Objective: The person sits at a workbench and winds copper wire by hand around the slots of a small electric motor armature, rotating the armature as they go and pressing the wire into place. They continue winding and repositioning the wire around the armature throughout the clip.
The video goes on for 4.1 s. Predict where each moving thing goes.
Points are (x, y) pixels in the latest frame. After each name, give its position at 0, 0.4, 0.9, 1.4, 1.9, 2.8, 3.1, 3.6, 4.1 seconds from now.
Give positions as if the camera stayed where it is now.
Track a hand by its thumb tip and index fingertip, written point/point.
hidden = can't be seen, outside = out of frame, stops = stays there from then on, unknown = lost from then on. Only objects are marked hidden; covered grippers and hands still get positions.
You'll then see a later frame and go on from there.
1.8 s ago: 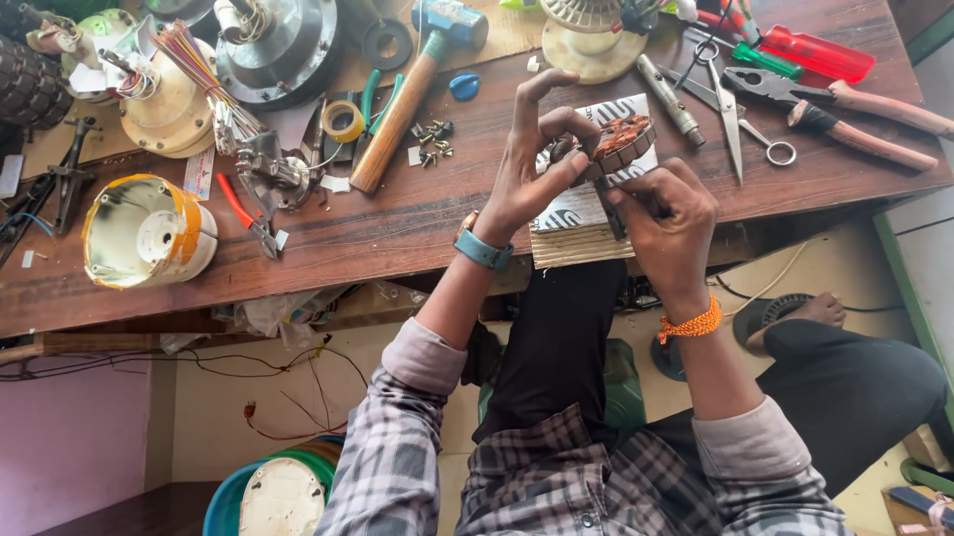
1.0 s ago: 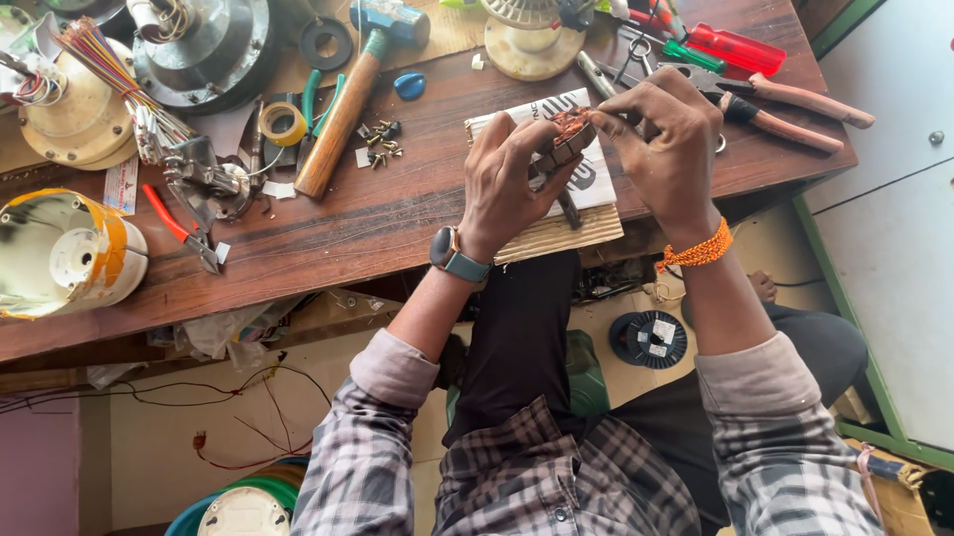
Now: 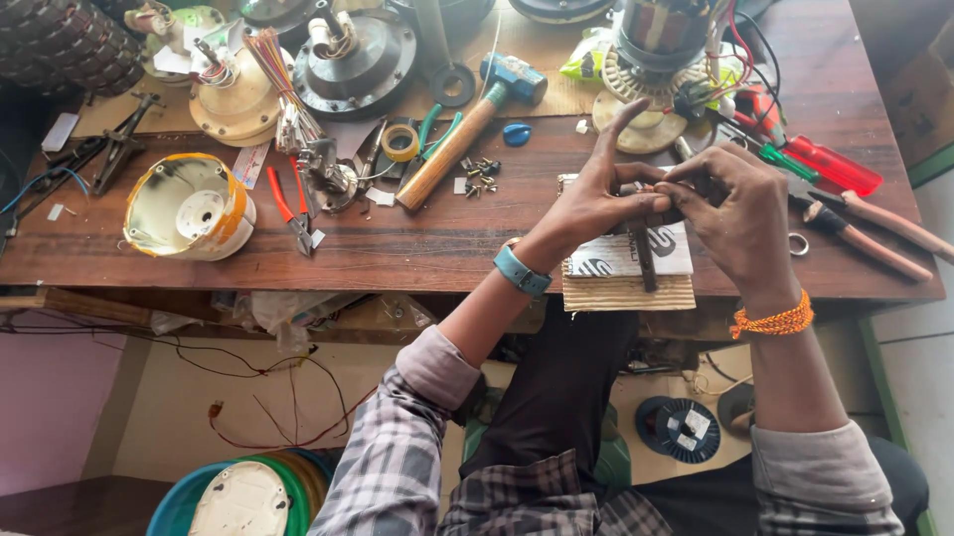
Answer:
copper-wound motor armature: (641, 208) (640, 211) (649, 214) (651, 220) (660, 222) (636, 227) (633, 229) (635, 225) (644, 221)
left hand: (665, 202)/(641, 101) (650, 218)/(632, 106) (651, 250)/(650, 127) (659, 241)/(678, 198) (668, 250)/(679, 189) (641, 256)/(648, 217) (639, 256)/(658, 206) (653, 211)/(633, 101) (639, 215)/(642, 132)
right hand: (665, 186)/(674, 174) (653, 202)/(662, 190) (675, 221)/(683, 217) (684, 235)/(687, 238) (656, 268)/(657, 268) (699, 214)/(708, 215) (675, 192)/(683, 192) (660, 178)/(674, 177) (627, 256)/(638, 263)

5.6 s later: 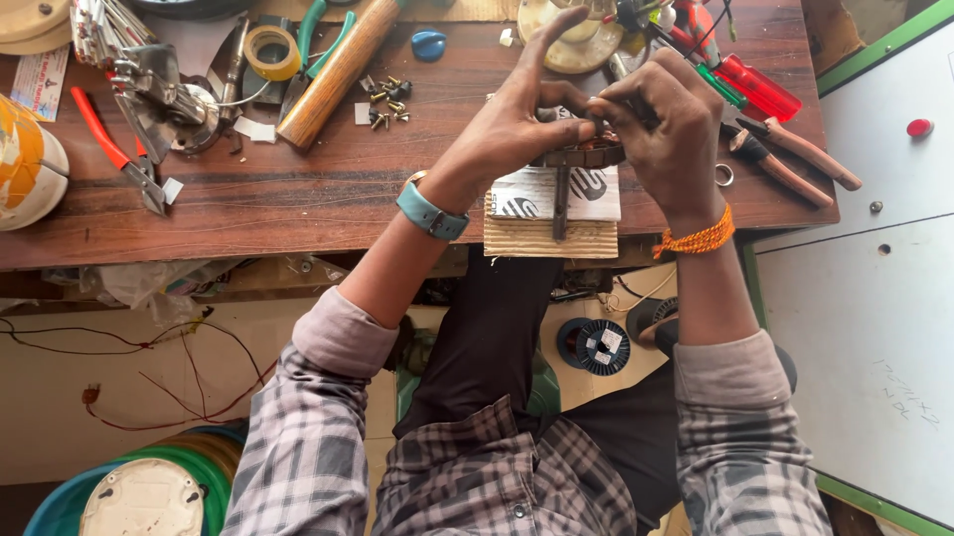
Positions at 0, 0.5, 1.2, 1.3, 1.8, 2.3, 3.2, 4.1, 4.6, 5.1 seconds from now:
copper-wound motor armature: (572, 152) (571, 152) (583, 150) (589, 152) (587, 151) (592, 152) (583, 148) stops
left hand: (593, 141)/(576, 12) (593, 138)/(574, 0) (602, 186)/(607, 109) (601, 176)/(603, 124) (602, 171)/(595, 133) (607, 174)/(597, 132) (587, 149)/(581, 26) (583, 174)/(596, 136) (608, 173)/(596, 93) (608, 132)/(575, 1)
right hand: (590, 100)/(610, 98) (583, 105)/(597, 100) (586, 206)/(594, 211) (618, 191)/(624, 198) (633, 131)/(648, 132) (634, 122)/(645, 122) (587, 168)/(601, 171) (640, 149)/(654, 151) (615, 103)/(626, 102) (596, 98)/(618, 97)

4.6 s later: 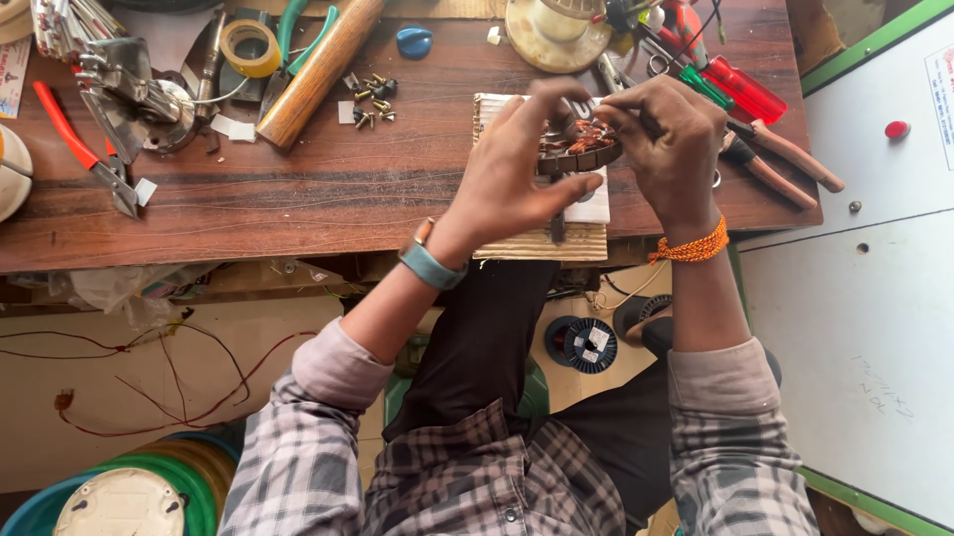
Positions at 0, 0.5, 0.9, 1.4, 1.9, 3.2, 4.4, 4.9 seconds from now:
copper-wound motor armature: (572, 152) (571, 157) (570, 154) (586, 158) (581, 156) (584, 156) (571, 150) (597, 156)
left hand: (597, 176)/(585, 95) (597, 134)/(563, 1) (577, 151)/(574, 36) (609, 177)/(610, 135) (603, 176)/(602, 129) (604, 181)/(603, 129) (579, 148)/(578, 44) (612, 177)/(616, 130)
right hand: (604, 104)/(615, 104) (585, 100)/(607, 99) (572, 187)/(584, 197) (658, 175)/(666, 191) (621, 108)/(634, 113) (610, 202)/(620, 212) (590, 157)/(608, 163) (637, 185)/(649, 196)

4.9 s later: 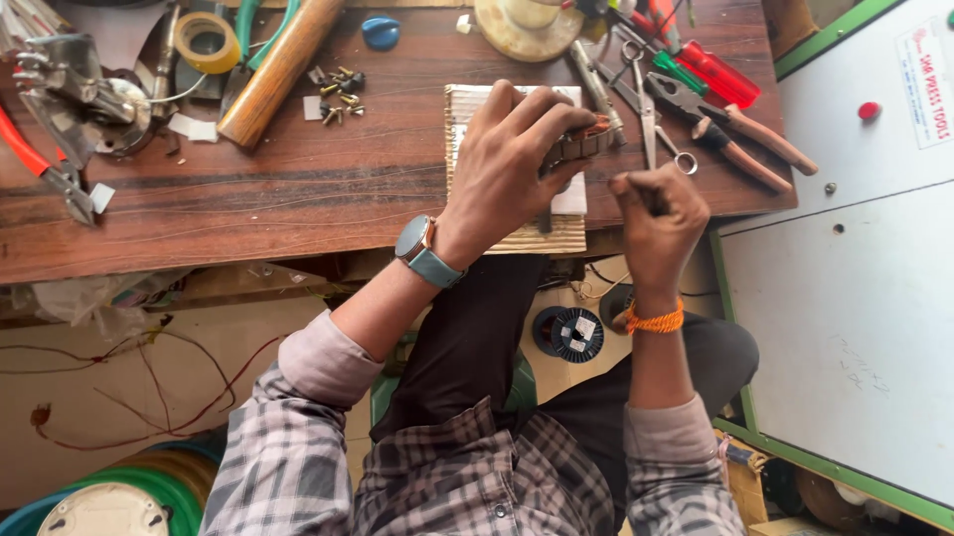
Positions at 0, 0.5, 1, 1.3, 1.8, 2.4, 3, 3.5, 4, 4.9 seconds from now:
copper-wound motor armature: (569, 144) (562, 145) (547, 144) (548, 142) (555, 137) (561, 145) (544, 146) (537, 150) (546, 142) (538, 149)
left hand: (586, 165)/(588, 118) (578, 169)/(578, 110) (568, 103)/outside (554, 121)/outside (573, 169)/(584, 90) (572, 166)/(583, 119) (563, 117)/(539, 30) (561, 130)/(546, 4) (554, 145)/(526, 14) (521, 164)/(494, 77)
right hand: (612, 173)/(625, 184) (589, 103)/(605, 99) (558, 69)/(578, 62) (576, 87)/(601, 89) (562, 200)/(574, 208) (610, 113)/(619, 118) (566, 99)/(576, 93) (560, 133)/(576, 124) (579, 162)/(585, 160) (528, 217)/(534, 214)

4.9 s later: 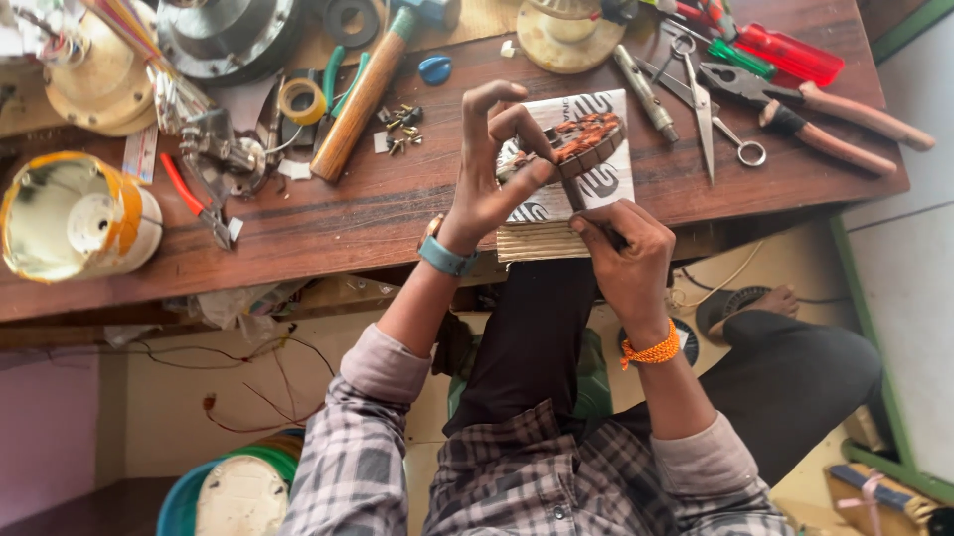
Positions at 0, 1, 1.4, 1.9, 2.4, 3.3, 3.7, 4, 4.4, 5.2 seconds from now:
copper-wound motor armature: (574, 150) (528, 109) (526, 106) (546, 119) (568, 166) (578, 170) (579, 164) (562, 170) (569, 174) (574, 155)
left hand: (557, 167)/(523, 87) (515, 106)/(480, 47) (510, 100)/(493, 56) (539, 135)/(526, 85) (573, 197)/(583, 144) (591, 197)/(583, 152) (601, 187)/(584, 142) (569, 157)/(524, 66) (584, 152)/(544, 30) (590, 184)/(574, 95)
right hand: (574, 219)/(579, 216) (570, 302)/(576, 293) (558, 314)/(558, 306) (651, 270)/(632, 250) (547, 230)/(533, 221) (658, 167)/(660, 167) (629, 130)/(633, 130) (579, 116)/(584, 107) (572, 128)/(593, 123) (592, 207)/(596, 211)

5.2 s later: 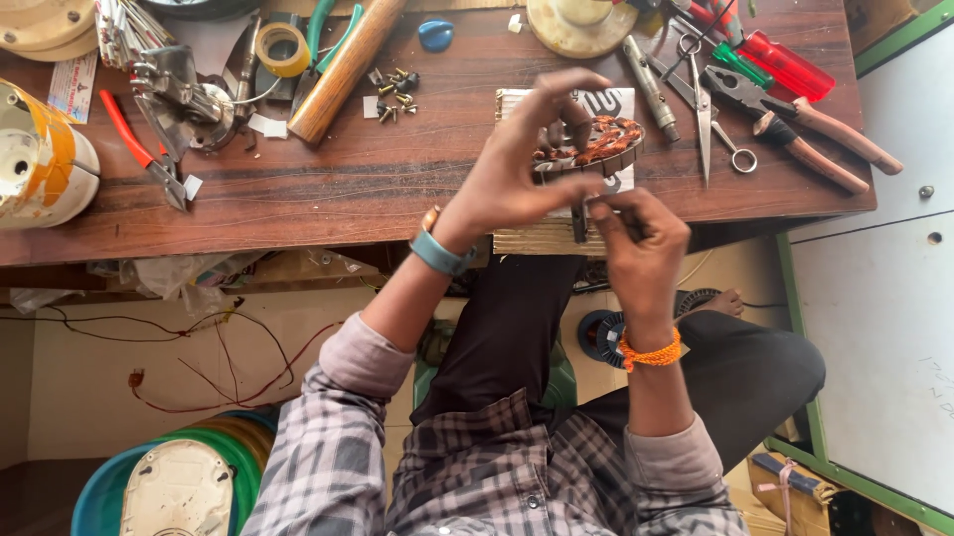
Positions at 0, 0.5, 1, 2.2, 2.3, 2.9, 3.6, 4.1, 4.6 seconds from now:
copper-wound motor armature: (587, 149) (599, 157) (601, 152) (589, 154) (591, 146) (606, 149) (593, 150) (589, 145) (594, 152)
left hand: (599, 180)/(597, 87) (614, 178)/(616, 134) (617, 168)/(610, 120) (603, 134)/(577, 12) (586, 142)/(568, 35) (625, 176)/(621, 104) (612, 169)/(606, 98) (604, 107)/outside (586, 144)/(585, 67)
right hand: (591, 204)/(593, 207) (662, 137)/(675, 135) (660, 137)/(679, 136) (608, 131)/(630, 128) (594, 171)/(611, 176) (646, 184)/(653, 200) (626, 103)/(647, 102) (617, 95)/(634, 91) (587, 199)/(594, 209)

